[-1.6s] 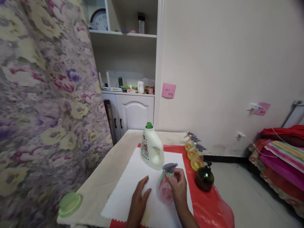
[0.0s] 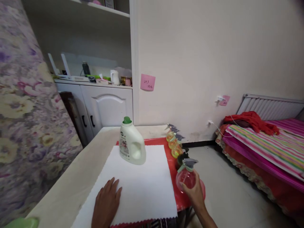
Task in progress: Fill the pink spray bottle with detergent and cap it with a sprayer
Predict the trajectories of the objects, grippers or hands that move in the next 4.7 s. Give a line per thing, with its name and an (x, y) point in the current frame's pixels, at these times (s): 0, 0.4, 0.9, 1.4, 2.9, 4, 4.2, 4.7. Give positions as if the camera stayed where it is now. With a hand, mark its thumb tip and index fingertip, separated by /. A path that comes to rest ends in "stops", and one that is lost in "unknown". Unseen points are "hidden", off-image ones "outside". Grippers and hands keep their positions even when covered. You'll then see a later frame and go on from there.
pink spray bottle with grey sprayer: (186, 178) (190, 178) (190, 178) (191, 181) stops
left hand: (119, 190)/(117, 181) (119, 190)/(117, 182) (118, 190)/(117, 181) (118, 190)/(118, 182) (102, 214)/(94, 203) (107, 197)/(98, 189) (119, 199)/(109, 190) (125, 218)/(118, 202)
right hand: (184, 180)/(193, 169) (186, 180)/(196, 169) (186, 183)/(197, 170) (200, 189)/(204, 178) (146, 199)/(147, 188) stops

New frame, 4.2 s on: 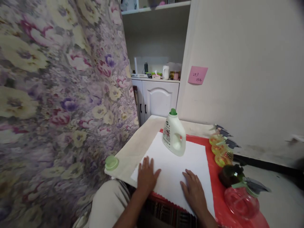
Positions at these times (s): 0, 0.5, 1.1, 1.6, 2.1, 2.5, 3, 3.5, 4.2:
white detergent jug with green spout: (174, 134) (174, 134) (174, 134) (174, 134) (174, 134) (174, 134) (174, 134) (171, 133) (175, 144)
left hand: (159, 170)/(153, 160) (163, 186)/(159, 172) (157, 170)/(152, 160) (158, 166)/(153, 157) (157, 166)/(152, 157) (150, 170)/(147, 160) (153, 165)/(149, 156) stops
right hand: (182, 182)/(183, 173) (182, 183)/(183, 174) (182, 183)/(182, 174) (179, 183)/(182, 173) (180, 182)/(181, 172) (182, 181)/(182, 171) (188, 163)/(188, 156) (179, 138)/(179, 137) (174, 147)/(175, 144)

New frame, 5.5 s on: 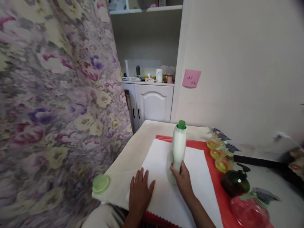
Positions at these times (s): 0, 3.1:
left hand: (152, 181)/(148, 171) (174, 200)/(176, 188)
right hand: (172, 166)/(174, 164) (215, 207)/(210, 196)

